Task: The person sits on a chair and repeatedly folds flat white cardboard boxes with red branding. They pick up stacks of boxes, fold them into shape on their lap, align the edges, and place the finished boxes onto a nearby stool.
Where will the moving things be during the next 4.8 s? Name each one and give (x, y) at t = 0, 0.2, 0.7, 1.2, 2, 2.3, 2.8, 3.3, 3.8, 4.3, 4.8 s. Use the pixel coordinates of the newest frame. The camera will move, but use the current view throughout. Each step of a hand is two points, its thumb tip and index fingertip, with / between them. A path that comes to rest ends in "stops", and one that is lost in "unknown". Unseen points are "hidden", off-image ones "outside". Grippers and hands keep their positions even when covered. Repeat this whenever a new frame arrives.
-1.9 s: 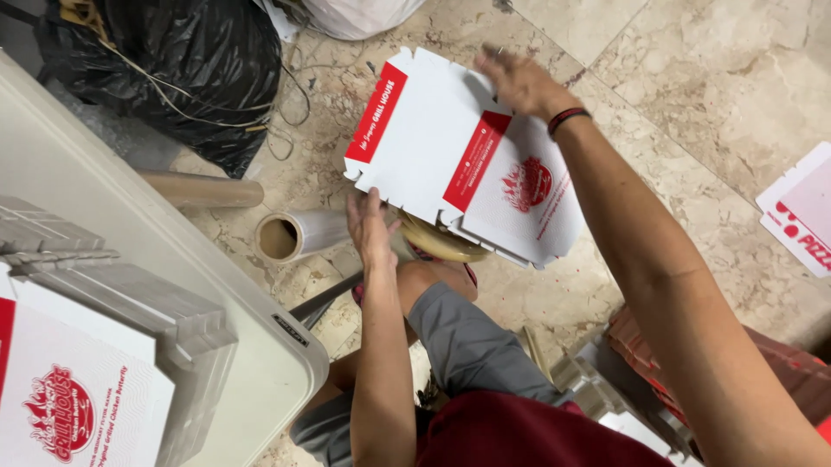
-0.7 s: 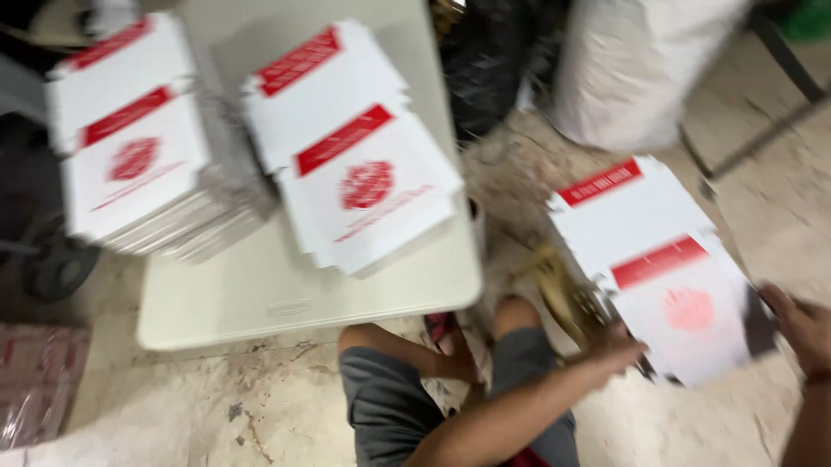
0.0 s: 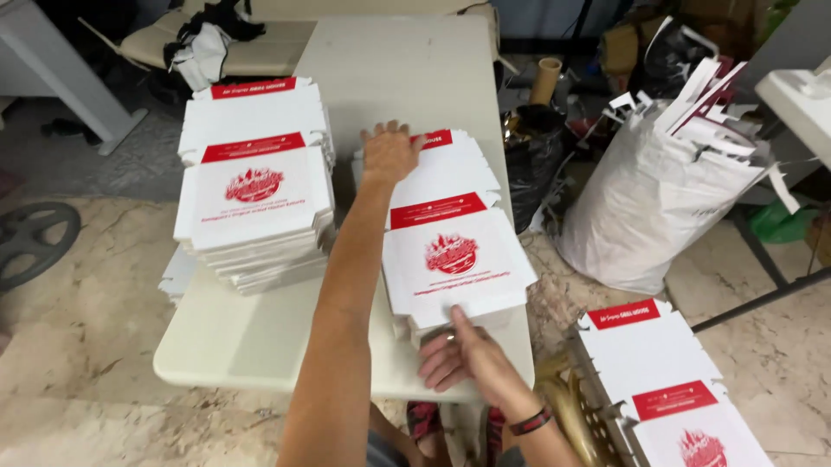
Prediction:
first bundle of flat white-and-red boxes: (444, 223) (441, 221) (442, 228) (477, 268) (403, 323) (405, 319) (405, 322) outside outside outside outside
left hand: (427, 135)/(410, 137) (421, 128)/(397, 144) (423, 131)/(402, 148) (458, 155)/(425, 159) (278, 321)/(260, 306) (275, 334)/(259, 305) (297, 335)/(260, 329) outside/(357, 463) outside (382, 462)/(382, 437) outside
right hand: (457, 304)/(424, 351) (452, 302)/(424, 353) (463, 292)/(425, 345) (525, 353)/(512, 334) (532, 319)/(602, 255) (546, 319)/(567, 275) (544, 314)/(562, 309) outside/(643, 393) outside outside outside

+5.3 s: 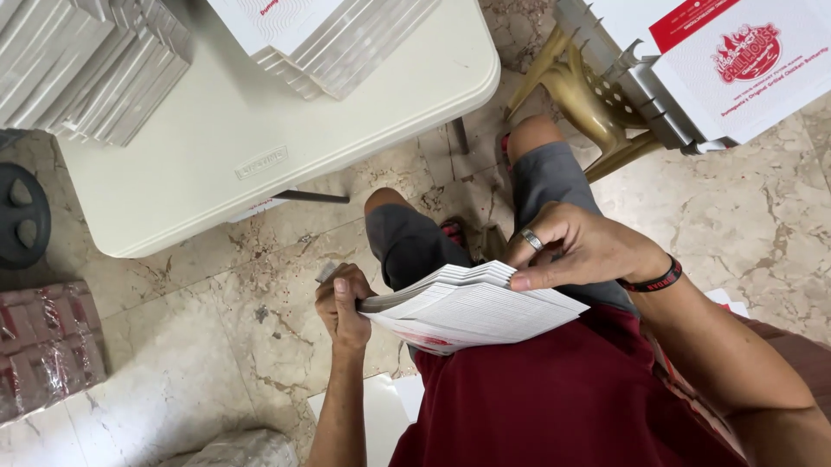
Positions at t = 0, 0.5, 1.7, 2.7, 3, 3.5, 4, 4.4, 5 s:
first bundle of flat white-and-red boxes: (454, 309) (453, 302) (450, 298) (442, 298) (440, 299) (440, 296) (436, 299) (436, 296) (428, 301)
left hand: (336, 280)/(366, 310) (342, 275)/(369, 308) (343, 277)/(369, 310) (352, 276)/(371, 303) (355, 277)/(374, 300) (354, 278)/(374, 300) (356, 276)/(377, 300) stops
right hand: (508, 287)/(496, 284) (503, 295)/(471, 266) (494, 307)/(466, 267) (490, 291)/(468, 248) (492, 276)/(456, 266) (485, 309)/(460, 264) (478, 282)/(447, 272) (479, 315)/(454, 269) (469, 329)/(442, 277)

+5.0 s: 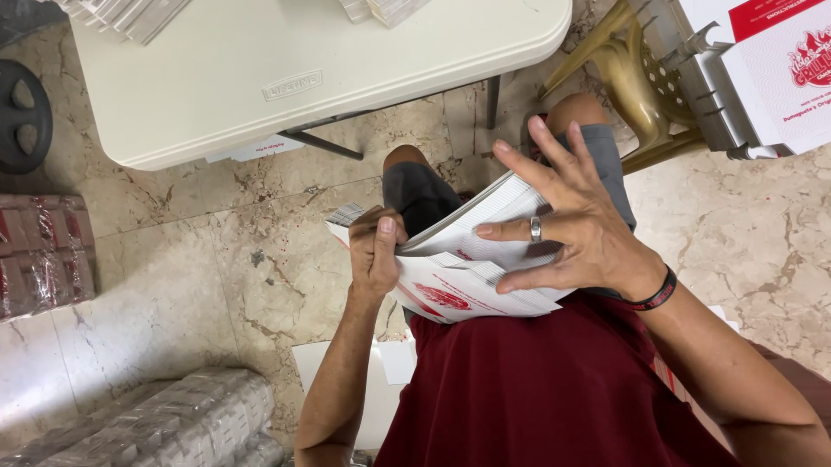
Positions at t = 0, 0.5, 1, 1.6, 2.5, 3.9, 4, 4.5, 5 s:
first bundle of flat white-and-red boxes: (454, 257) (454, 257) (452, 258) (454, 271) (515, 223) (503, 223) (495, 231) outside outside
few flat white-and-red boxes: hidden hidden hidden hidden (282, 82) outside stops
left hand: (385, 219)/(401, 248) (384, 218)/(400, 248) (389, 218)/(405, 247) (407, 223)/(417, 247) outside (388, 177)/(393, 161) (376, 199)/(376, 178) (200, 96)/(145, 73) (204, 50)/outside
right hand: (494, 291)/(478, 232) (489, 249)/(479, 229) (485, 278)/(471, 235) (486, 262)/(483, 202) (569, 206)/(591, 196) (624, 236)/(640, 203) (609, 236)/(618, 203) outside outside

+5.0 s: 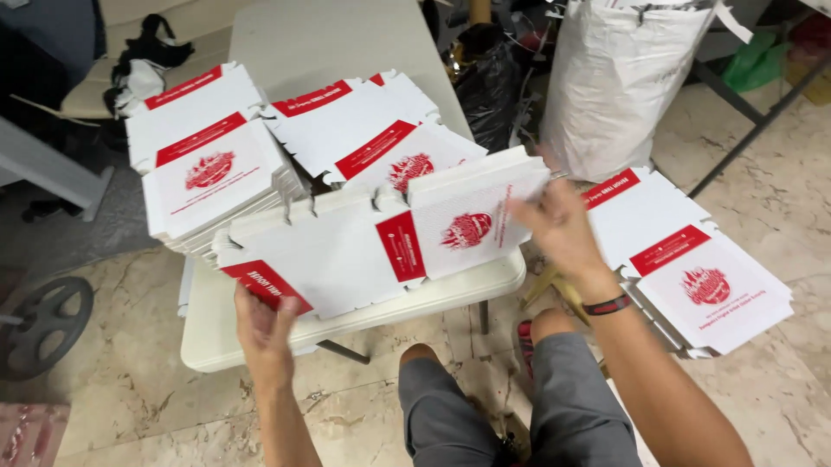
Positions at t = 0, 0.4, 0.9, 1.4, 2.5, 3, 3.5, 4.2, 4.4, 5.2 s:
first bundle of flat white-and-red boxes: (390, 240) (385, 254) (734, 206) (692, 244) (668, 242) (667, 244) (675, 242) (676, 240) (676, 240) (673, 251)
left hand: (301, 295)/(248, 261) (262, 311)/(258, 296) (626, 139)/(612, 114) (626, 170)/(622, 161) (582, 233)/(581, 179) (730, 321)/(680, 302) (632, 272)/(627, 262) (616, 183)/(595, 195) (627, 176)/(600, 192) (641, 175)/(609, 158)
right hand: (506, 203)/(551, 144) (532, 200)/(531, 206) outside (809, 308)/(812, 307) (778, 269)/(780, 273) (744, 260)/(763, 275) (760, 237)/(783, 236) (729, 307)/(723, 350) (736, 300)/(725, 339) (757, 335)/(756, 369)

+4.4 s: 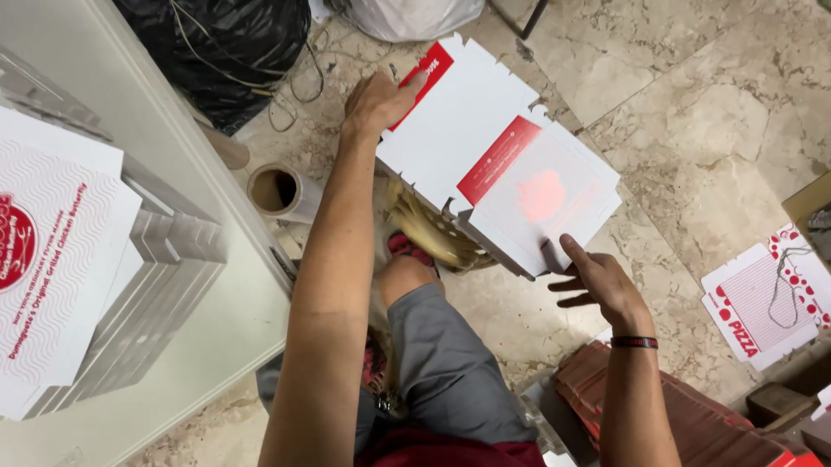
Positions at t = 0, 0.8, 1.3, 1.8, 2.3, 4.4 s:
few flat white-and-red boxes: (55, 253) (55, 253) (55, 253) outside outside hidden
medium stack of flat white-and-red boxes: (136, 292) (136, 292) (136, 292) (136, 292) (136, 292) outside
left hand: (425, 73)/(398, 108) (432, 88)/(389, 59) outside (5, 453)/outside (38, 423)/outside (190, 246)/(53, 194)
right hand: (561, 237)/(557, 265) (583, 266)/(585, 292) (81, 158)/(75, 92) (95, 190)/(119, 159) (90, 200)/(137, 132) (679, 240)/(619, 257)

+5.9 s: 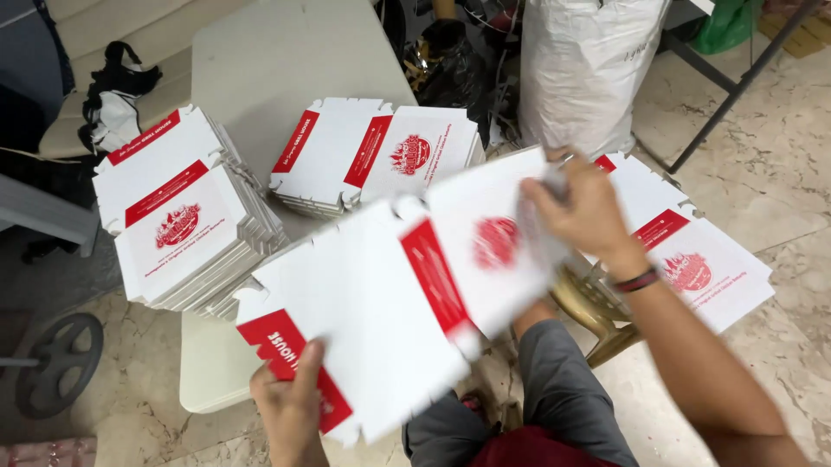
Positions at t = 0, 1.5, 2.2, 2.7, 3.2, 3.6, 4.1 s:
second bundle of flat white-and-red boxes: (415, 285) (458, 463) (484, 434) (480, 421) (478, 420) (463, 416) (457, 419)
left hand: (323, 342)/(321, 358) (382, 392)/(395, 390) (375, 384)/(392, 423) (377, 385)/(393, 424) (379, 389)/(393, 427) (388, 383)/(400, 410) (418, 392)/(421, 392)
right hand: (527, 191)/(542, 189) (423, 430)/(460, 415) (516, 420)/(517, 422) (501, 404)/(478, 393) (497, 418)/(481, 392) (497, 420)/(484, 390) outside

